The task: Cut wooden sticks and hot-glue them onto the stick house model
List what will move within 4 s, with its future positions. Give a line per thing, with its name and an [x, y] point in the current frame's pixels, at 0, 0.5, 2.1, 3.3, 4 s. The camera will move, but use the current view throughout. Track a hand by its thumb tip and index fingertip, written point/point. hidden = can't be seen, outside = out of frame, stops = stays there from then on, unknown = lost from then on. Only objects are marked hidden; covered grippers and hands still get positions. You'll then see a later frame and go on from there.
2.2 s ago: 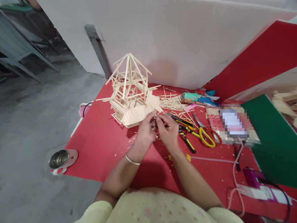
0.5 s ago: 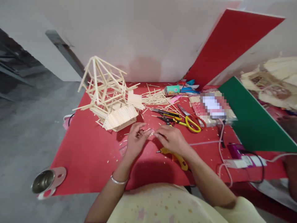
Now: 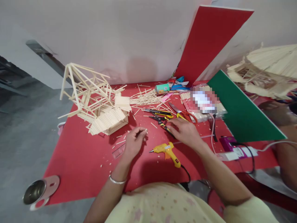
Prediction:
short wooden stick: [145, 131] [146, 125] [143, 133] [136, 133] [134, 129]
left hand: [147, 131]/[148, 133] [148, 125]/[147, 126] [144, 134]/[143, 133] [137, 134]/[138, 132] [135, 130]/[136, 129]
right hand: [169, 126]/[167, 124] [172, 124]/[171, 119] [154, 118]/[154, 123] [166, 123]/[166, 117] [167, 127]/[167, 120]

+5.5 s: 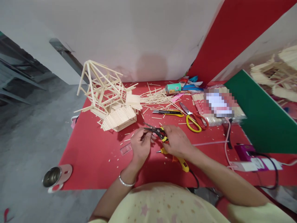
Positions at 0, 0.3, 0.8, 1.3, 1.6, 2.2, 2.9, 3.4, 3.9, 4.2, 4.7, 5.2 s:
black and yellow snips: [159, 133] [162, 131] [166, 128] [158, 131] [157, 132] [167, 122] [165, 124] stops
yellow utility knife: [170, 112] [170, 112] [170, 112] [170, 112] [170, 112] [170, 112] [169, 110] [165, 125] [165, 129] [165, 130] [178, 105] [174, 116]
short wooden stick: [150, 133] [151, 129] [150, 127] [150, 130] [149, 130] [148, 127] [149, 125] [151, 126] [152, 127] [153, 129] [147, 127] [144, 126]
left hand: [152, 131]/[152, 135] [153, 129]/[153, 130] [151, 128]/[150, 127] [152, 129]/[151, 129] [151, 130]/[151, 132] [150, 127]/[149, 128] [151, 124]/[150, 127] [153, 125]/[151, 128] [155, 127]/[152, 130] [155, 129]/[152, 131] [150, 131]/[147, 133] [147, 128]/[144, 130]
right hand: [164, 140]/[163, 131] [165, 136]/[166, 131] [166, 134]/[167, 126] [163, 138]/[162, 128] [162, 139]/[161, 128] [164, 128]/[173, 121] [169, 115]/[171, 111] [168, 132]/[164, 123] [170, 133]/[164, 125] [173, 130]/[165, 125] [181, 110]/[180, 103] [181, 133]/[182, 132]

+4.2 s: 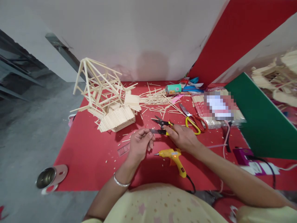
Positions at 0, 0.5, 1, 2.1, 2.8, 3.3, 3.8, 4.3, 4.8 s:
yellow utility knife: [164, 133] [178, 106] [173, 117] stops
yellow hot glue gun: [173, 157] [173, 157] [173, 157] [179, 140] [157, 103] [145, 98] [143, 97] [143, 98] [143, 102]
short wooden stick: [152, 131] [145, 129] [142, 128] [137, 114] [137, 113] [135, 115] [133, 113] [136, 115] [141, 118]
left hand: [154, 131]/[150, 133] [148, 134]/[146, 135] [145, 130]/[142, 131] [137, 115]/[135, 117] [137, 115]/[136, 116] [137, 116]/[138, 119] [136, 116]/[136, 118] [138, 117]/[139, 120] [143, 121]/[143, 123]
right hand: [172, 132]/[164, 127] [181, 112]/[180, 104] [180, 135]/[181, 134] [177, 151]/[178, 147] [155, 113]/[166, 108] [151, 106]/[157, 98] [151, 106]/[157, 99] [153, 106]/[158, 100] [154, 109]/[159, 101]

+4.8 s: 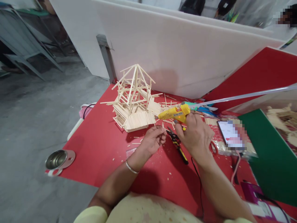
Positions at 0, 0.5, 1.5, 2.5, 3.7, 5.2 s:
yellow hot glue gun: [178, 113] [179, 118] [217, 151] [169, 166] stops
short wooden stick: [163, 126] [163, 126] [162, 126] [162, 128] [156, 119] [156, 120]
left hand: [165, 130]/[163, 131] [166, 130]/[163, 132] [166, 131]/[161, 131] [164, 133]/[160, 135] [155, 120]/[153, 119] [156, 120]/[154, 120]
right hand: [180, 121]/[186, 115] [182, 125]/[187, 120] [206, 160]/[218, 159] [167, 139]/[164, 134] [159, 125]/[159, 123] [161, 126]/[159, 123]

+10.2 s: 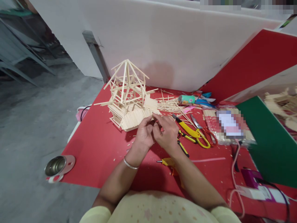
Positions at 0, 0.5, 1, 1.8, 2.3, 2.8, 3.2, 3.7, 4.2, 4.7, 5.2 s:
short wooden stick: hidden hidden hidden hidden hidden hidden [156, 140] [166, 140] [164, 138] [168, 137] [171, 135]
left hand: [153, 117]/[153, 117] [155, 121]/[155, 120] [155, 121]/[154, 120] [157, 126]/[156, 121] [142, 139]/[142, 141] unknown
right hand: [157, 124]/[153, 115] [157, 123]/[152, 114] [156, 123]/[152, 114] [169, 131]/[165, 122] [179, 146]/[176, 143] [166, 142]/[165, 142] [165, 140]/[165, 141] [177, 133]/[173, 130] [181, 139]/[180, 134] [180, 146]/[185, 133] [203, 137]/[204, 133]

